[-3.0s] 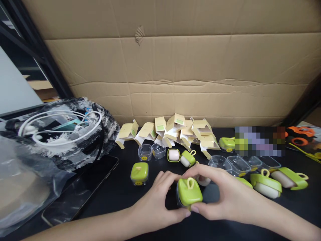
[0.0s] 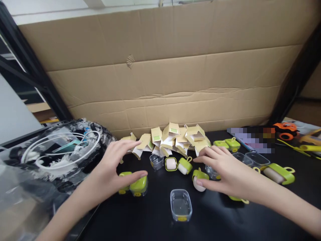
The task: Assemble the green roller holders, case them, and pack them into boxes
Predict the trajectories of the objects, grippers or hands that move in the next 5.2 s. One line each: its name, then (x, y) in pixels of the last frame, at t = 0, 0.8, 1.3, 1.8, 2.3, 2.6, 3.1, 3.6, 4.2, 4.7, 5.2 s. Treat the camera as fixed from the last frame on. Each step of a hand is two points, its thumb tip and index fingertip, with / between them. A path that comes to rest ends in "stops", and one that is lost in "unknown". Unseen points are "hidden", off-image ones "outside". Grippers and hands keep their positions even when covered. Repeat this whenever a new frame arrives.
green roller holder: (201, 180) (191, 188) (183, 205) (184, 206) (183, 206) (183, 208) (140, 155) (138, 163) stops
clear plastic case: (181, 205) (181, 208) (182, 217) (182, 218) (182, 217) (182, 219) (141, 162) (138, 170) stops
green roller holder: (171, 163) (171, 163) (171, 163) (171, 163) (171, 163) (171, 163) (171, 163) (170, 166) (186, 176) (202, 189) (193, 198)
clear plastic case: (156, 161) (156, 161) (156, 161) (156, 161) (156, 161) (156, 161) (156, 161) (156, 161) (157, 160) (190, 205) (189, 212)
left hand: (144, 172)/(144, 149) (181, 226)/(184, 193) (188, 233)/(183, 197) (189, 235)/(184, 197) (189, 234)/(184, 200) (185, 232)/(186, 202) (141, 165)/(147, 150) (138, 171)/(142, 159) (158, 167)/(159, 154) (197, 232)/(192, 192) (207, 239)/(188, 202)
right hand: (197, 178)/(194, 166) (204, 198)/(198, 191) (194, 218)/(193, 217) (196, 219)/(194, 217) (196, 218)/(188, 221) (198, 226)/(186, 222) (191, 174)/(182, 172) (172, 170)/(167, 162) (186, 180)/(179, 169) (203, 194)/(194, 171) (199, 207)/(193, 183)

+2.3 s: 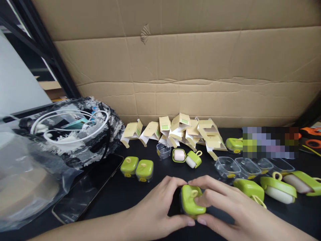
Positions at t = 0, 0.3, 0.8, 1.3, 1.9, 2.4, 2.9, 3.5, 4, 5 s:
green roller holder: (193, 199) (192, 202) (148, 141) (143, 150) stops
clear plastic case: (189, 210) (189, 212) (149, 149) (144, 156) stops
green roller holder: (179, 155) (179, 155) (179, 155) (177, 156) (198, 170) (217, 186) (203, 193) (201, 198) (199, 201) (175, 161)
clear plastic case: (164, 151) (164, 151) (164, 151) (164, 151) (164, 149) (197, 199) (196, 205) (195, 210) (194, 211) (177, 169)
left hand: (195, 227)/(190, 193) (191, 224)/(193, 195) (149, 151)/(156, 137) (143, 157)/(148, 146) (165, 156)/(166, 143) (203, 226)/(201, 186) (214, 235)/(194, 195) (201, 225)/(194, 196) (200, 227)/(194, 197) (175, 171)/(178, 159)
right hand: (205, 213)/(196, 215) (205, 222)/(194, 215) (203, 168)/(193, 165) (179, 161)/(174, 152) (198, 174)/(190, 162) (218, 191)/(208, 165) (208, 203)/(206, 178) (207, 212)/(202, 192) (206, 214)/(199, 199) (226, 167)/(222, 155)

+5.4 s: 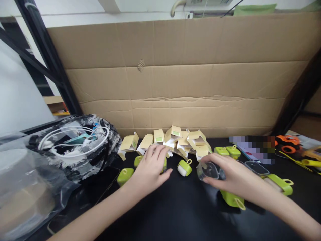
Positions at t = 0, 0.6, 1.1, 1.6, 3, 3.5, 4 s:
clear plastic case: (166, 174) (160, 167) stops
green roller holder: (232, 197) (232, 197) (215, 186) (191, 202) (185, 204) (164, 180) (160, 176)
clear plastic case: (210, 171) (190, 209) (190, 210) (187, 212) (184, 215) (166, 190) (160, 185)
clear plastic case: (228, 173) (228, 173) (228, 173) (228, 173) (228, 173) (227, 177) (191, 207)
left hand: (169, 171)/(170, 152) (191, 236)/(189, 205) (189, 234)/(188, 200) (191, 233)/(183, 196) (179, 220)/(188, 189) (160, 190)/(170, 176) outside/(187, 182)
right hand: (206, 179)/(200, 167) (233, 204)/(214, 189) (221, 193)/(206, 175) (197, 216)/(188, 190) (199, 207)/(187, 184) (228, 183)/(216, 170) (205, 202)/(188, 172)

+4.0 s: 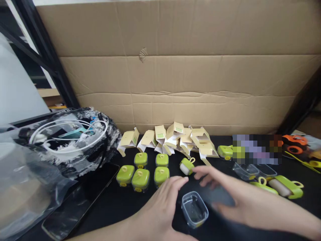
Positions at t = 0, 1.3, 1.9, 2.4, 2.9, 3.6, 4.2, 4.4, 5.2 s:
green roller holder: (187, 167) (195, 208) (195, 211) (194, 214) (187, 164) (177, 160) stops
clear plastic case: (195, 210) (190, 220) (192, 223) (191, 225) (186, 171) (177, 167) stops
green roller holder: (264, 189) (264, 189) (264, 189) (264, 189) (264, 189) (264, 189) (264, 189) (264, 189) (251, 189)
clear plastic case: (246, 171) (246, 171) (246, 171) (246, 171) (246, 171) (244, 166) (199, 199) (192, 212) (191, 212)
left hand: outside/(190, 182) (190, 236)/(179, 210) (189, 236)/(183, 208) (189, 235)/(190, 200) (184, 229)/(186, 199) (180, 226)/(187, 207) (189, 237)/(188, 197) (191, 232)/(189, 196) (187, 233)/(191, 201)
right hand: (210, 204)/(191, 171) (202, 225)/(185, 201) (201, 226)/(189, 209) (196, 229)/(186, 203) (188, 171)/(182, 158) (236, 164)/(242, 167) (204, 221)/(189, 201) (210, 221)/(187, 197) (235, 194)/(237, 182)

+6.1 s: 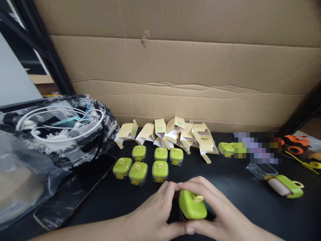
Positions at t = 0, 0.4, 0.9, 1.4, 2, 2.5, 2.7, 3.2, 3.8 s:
green roller holder: (193, 204) (194, 207) (193, 209) (195, 200) (192, 157) stops
clear plastic case: (186, 214) (186, 216) (187, 219) (191, 211) (192, 165) stops
green roller holder: (285, 186) (285, 186) (285, 186) (285, 186) (285, 186) (279, 184) (267, 189) (207, 203) (208, 183)
clear plastic case: (262, 171) (262, 171) (262, 171) (262, 171) (262, 171) (259, 169) (246, 177) (188, 196) (188, 206)
left hand: (192, 231)/(187, 194) (192, 230)/(187, 197) (186, 229)/(184, 196) (188, 232)/(182, 187) (180, 227)/(183, 192) (185, 230)/(186, 197) (184, 230)/(187, 199) outside/(188, 188) (184, 231)/(182, 195)
right hand: (185, 229)/(177, 189) (188, 225)/(180, 190) (186, 228)/(176, 190) (197, 216)/(185, 186) (203, 161)/(199, 147) (266, 171)/(258, 163) (243, 182)/(240, 167) (189, 223)/(185, 173) (208, 194)/(202, 171)

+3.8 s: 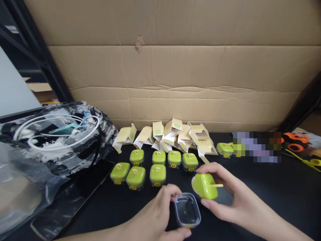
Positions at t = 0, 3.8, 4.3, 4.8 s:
pale yellow packaging box: (199, 133) (195, 177) (180, 186) (181, 186)
right hand: (206, 198)/(199, 174) (233, 212)/(201, 190) unknown

